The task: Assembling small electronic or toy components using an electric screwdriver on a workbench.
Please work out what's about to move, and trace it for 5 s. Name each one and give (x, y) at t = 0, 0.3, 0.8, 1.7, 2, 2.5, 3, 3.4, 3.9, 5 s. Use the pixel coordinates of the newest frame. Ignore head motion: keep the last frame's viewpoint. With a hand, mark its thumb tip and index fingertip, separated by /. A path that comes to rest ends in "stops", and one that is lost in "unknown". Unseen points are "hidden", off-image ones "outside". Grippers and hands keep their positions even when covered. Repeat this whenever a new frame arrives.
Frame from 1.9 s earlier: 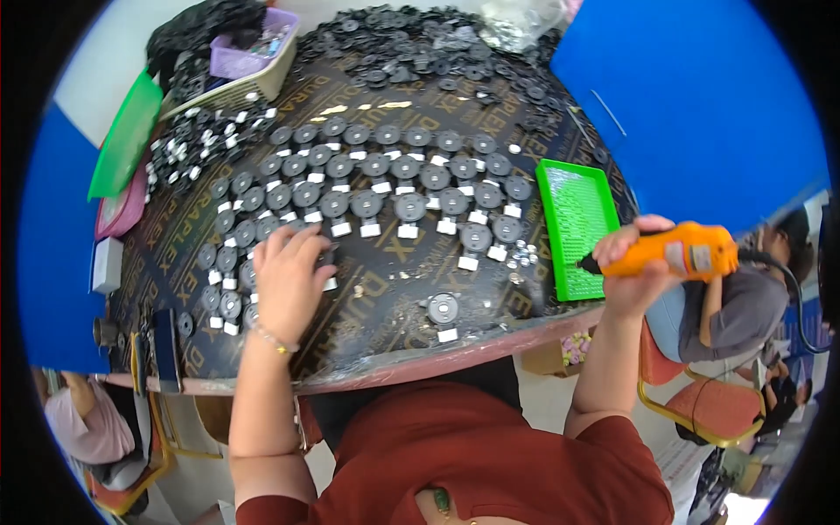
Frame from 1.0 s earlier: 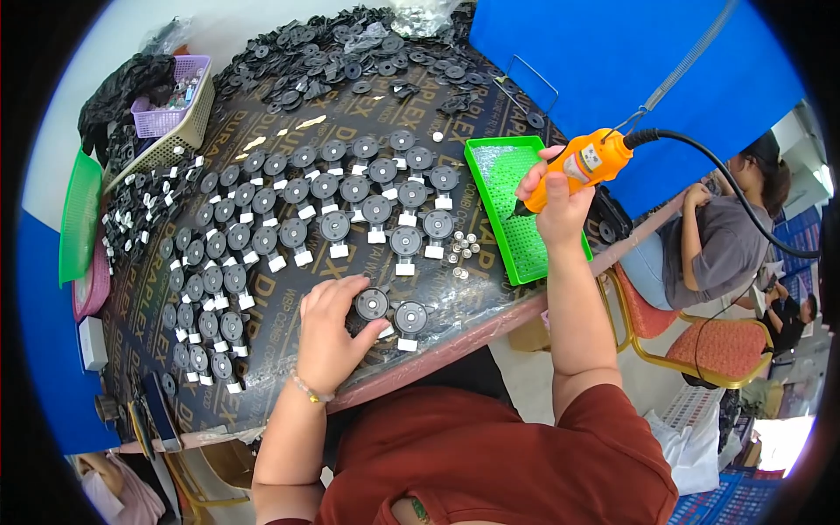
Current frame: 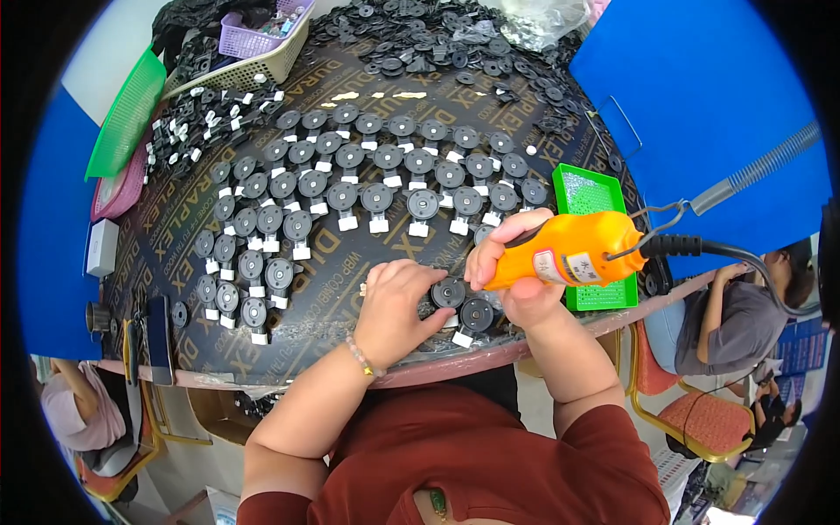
orange electric screwdriver: (562, 252) (548, 255) (593, 287) (555, 249) (561, 244) (649, 206) (654, 212) (646, 268) (553, 245) (650, 210)
right hand: (524, 297)/(503, 232) (508, 307)/(492, 240) (589, 344)/(527, 262) (522, 280)/(497, 237) (531, 282)/(502, 223) (631, 196)/(626, 187) (633, 203)/(633, 195) (638, 301)/(592, 226) (517, 284)/(489, 227) (631, 201)/(626, 191)

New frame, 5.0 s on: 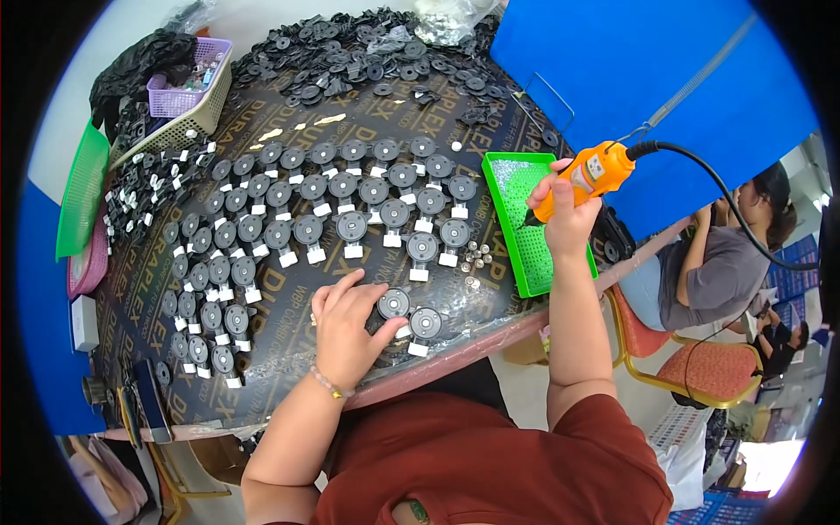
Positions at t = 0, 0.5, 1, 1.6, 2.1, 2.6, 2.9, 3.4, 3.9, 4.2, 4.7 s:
orange electric screwdriver: (584, 179) (621, 231) (481, 271) (575, 280) (606, 276) (575, 263) (595, 274) (599, 180) (597, 179) (598, 247) (490, 259)
black disc component with white tab: (424, 323) (424, 323) (424, 323) (424, 323) (348, 416) hidden hidden hidden hidden hidden hidden
black disc component with white tab: (392, 304) (393, 303) (394, 304) (394, 306) (336, 418) hidden hidden hidden hidden hidden hidden
black disc component with white tab: (223, 358) (223, 358) (223, 358) (223, 358) (223, 358) (223, 358) (224, 361) (371, 330) (388, 307) (400, 307) (401, 309)
left hand: (401, 322)/(384, 290) (398, 323)/(383, 288) (399, 322)/(388, 289) (415, 335)/(397, 282) (362, 437)/(353, 395) (228, 428)/(217, 413) (238, 375)/(225, 359) (377, 351)/(370, 313) (396, 326)/(383, 289) (406, 328)/(394, 292) (408, 328)/(397, 291)
right hand: (560, 175)/(556, 165) (618, 247)/(579, 191) (438, 330)/(415, 267) (569, 326)/(510, 241) (620, 303)/(581, 229) (588, 289)/(543, 221) (607, 304)/(567, 229) (577, 177)/(573, 166) (577, 175)/(571, 164) (594, 280)/(547, 212) (450, 314)/(425, 246)

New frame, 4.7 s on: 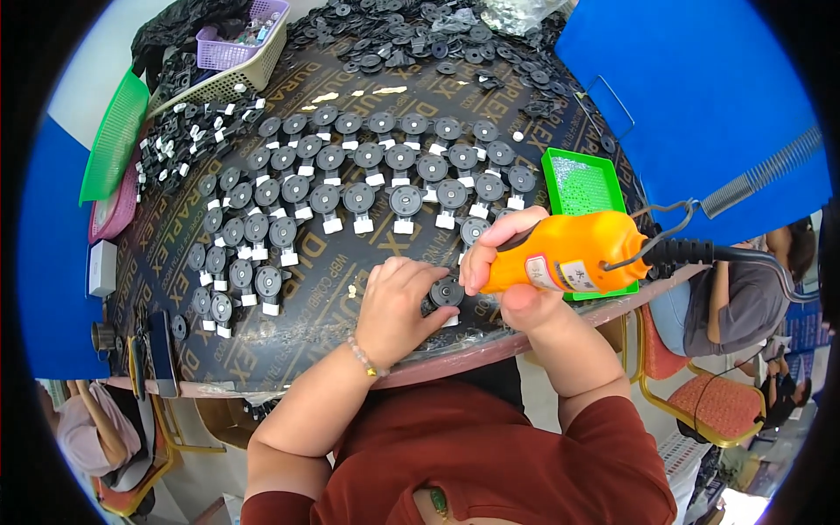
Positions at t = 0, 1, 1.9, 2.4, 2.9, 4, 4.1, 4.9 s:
orange electric screwdriver: (562, 256) (656, 187) (648, 262) (585, 266) (542, 247) (646, 185) (664, 193) (548, 281)
left hand: (449, 313)/(444, 274) (450, 312)/(443, 275) (449, 314)/(445, 270) (439, 295)/(437, 286) (452, 311)/(442, 276) (455, 310)/(444, 271) (455, 312)/(444, 270) (449, 307)/(448, 273)
right hand: (516, 307)/(493, 232) (636, 177)/(632, 169) (639, 297)/(601, 219) (576, 328)/(512, 241) (498, 295)/(476, 233) (627, 178)/(623, 165) (650, 192)/(636, 169) (498, 339)/(479, 268)

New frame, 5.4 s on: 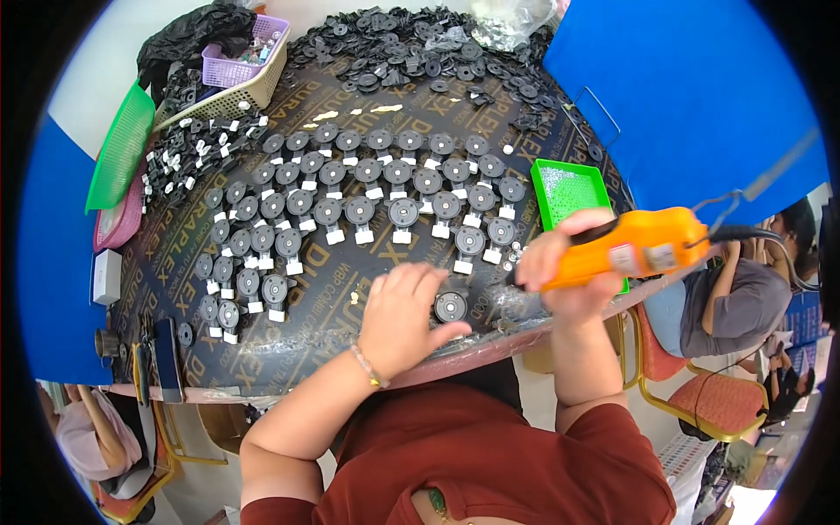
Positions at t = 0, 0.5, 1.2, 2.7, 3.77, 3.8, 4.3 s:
orange electric screwdriver: (623, 249) (660, 225) (643, 191) (524, 243) (643, 201) (642, 202) (609, 246)
black disc component with white tab: (403, 211) (401, 208) (410, 277) (429, 295) stops
left hand: (453, 315)/(444, 274) (404, 228)/(404, 194) (413, 294)/(410, 260) (431, 316)/(423, 280) stops
right hand: (621, 282)/(562, 222) (653, 231)/(634, 197) (624, 187)/(617, 174) (482, 283)/(464, 230) (626, 192)/(623, 183) (626, 192)/(622, 183) (602, 281)/(556, 215)

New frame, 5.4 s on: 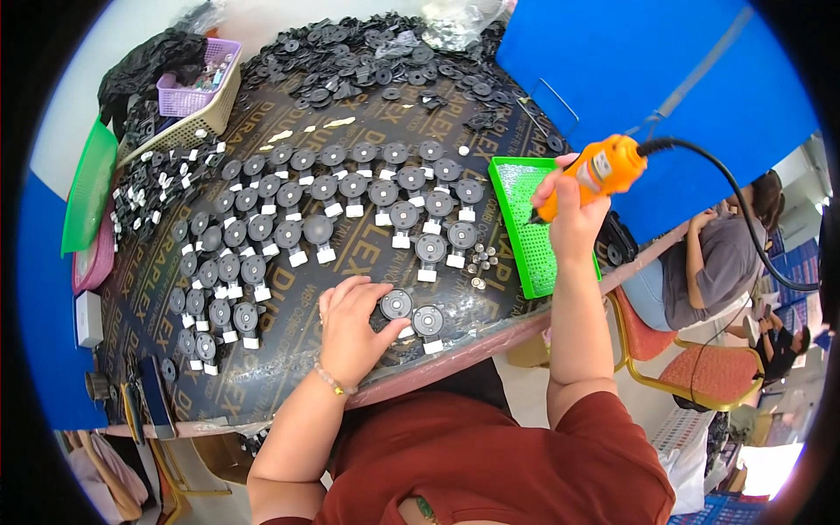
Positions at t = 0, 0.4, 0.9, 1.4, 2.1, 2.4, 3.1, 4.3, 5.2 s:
orange electric screwdriver: (591, 176) (597, 177) (523, 275) (465, 277) (627, 202) (608, 184) (632, 199) (563, 191) (589, 171)
black disc component with white tab: (395, 304) (395, 303) (396, 304) (393, 305) (382, 341) stops
black disc component with white tab: (318, 230) (318, 230) (318, 230) (318, 230) (319, 229) (382, 279) (395, 293) stops
left hand: (405, 324)/(390, 290) (402, 324)/(388, 290) (403, 323)/(389, 289) (399, 320)/(390, 288) (327, 243)/(322, 230) (384, 293)/(382, 269) (401, 312)/(387, 278) (403, 311)/(389, 281) (402, 306)/(390, 274)
right hand: (564, 178)/(559, 162) (578, 172)/(574, 165) (497, 331)/(458, 258) (412, 336)/(405, 279) (613, 209)/(599, 178) (589, 180)/(587, 169) (618, 197)/(607, 173) (535, 203)/(516, 168) (569, 163)/(566, 157)

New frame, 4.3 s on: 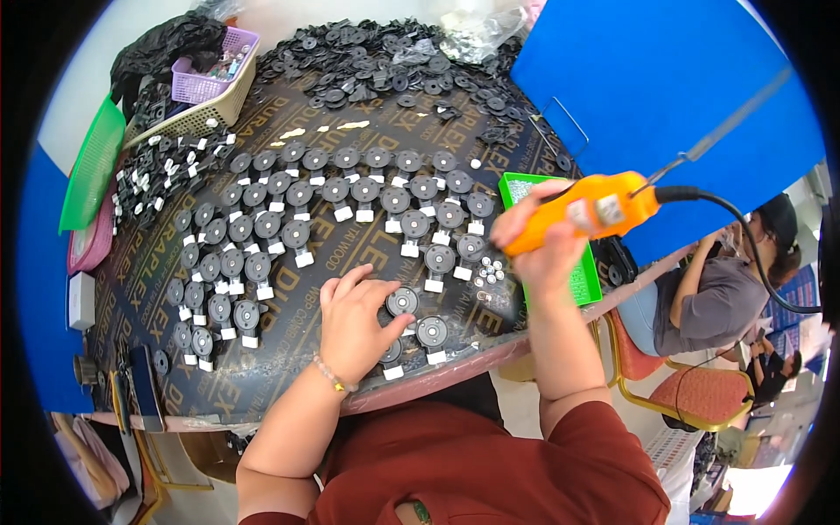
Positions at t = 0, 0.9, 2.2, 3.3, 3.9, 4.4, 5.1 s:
orange electric screwdriver: (580, 213) (600, 193) (499, 238) (604, 195) (599, 251) (490, 270) (611, 297)
left hand: (408, 319)/(396, 289) (407, 315)/(397, 282) (414, 315)/(399, 280) (408, 315)/(394, 284) (407, 318)/(398, 282) (409, 316)/(403, 283) (439, 349)/(420, 311)
right hand: (554, 223)/(535, 186) (582, 184)/(578, 178) (491, 274)/(446, 220) (587, 185)/(584, 179) (592, 277)/(557, 214) (445, 314)/(428, 263) (614, 328)/(577, 258)

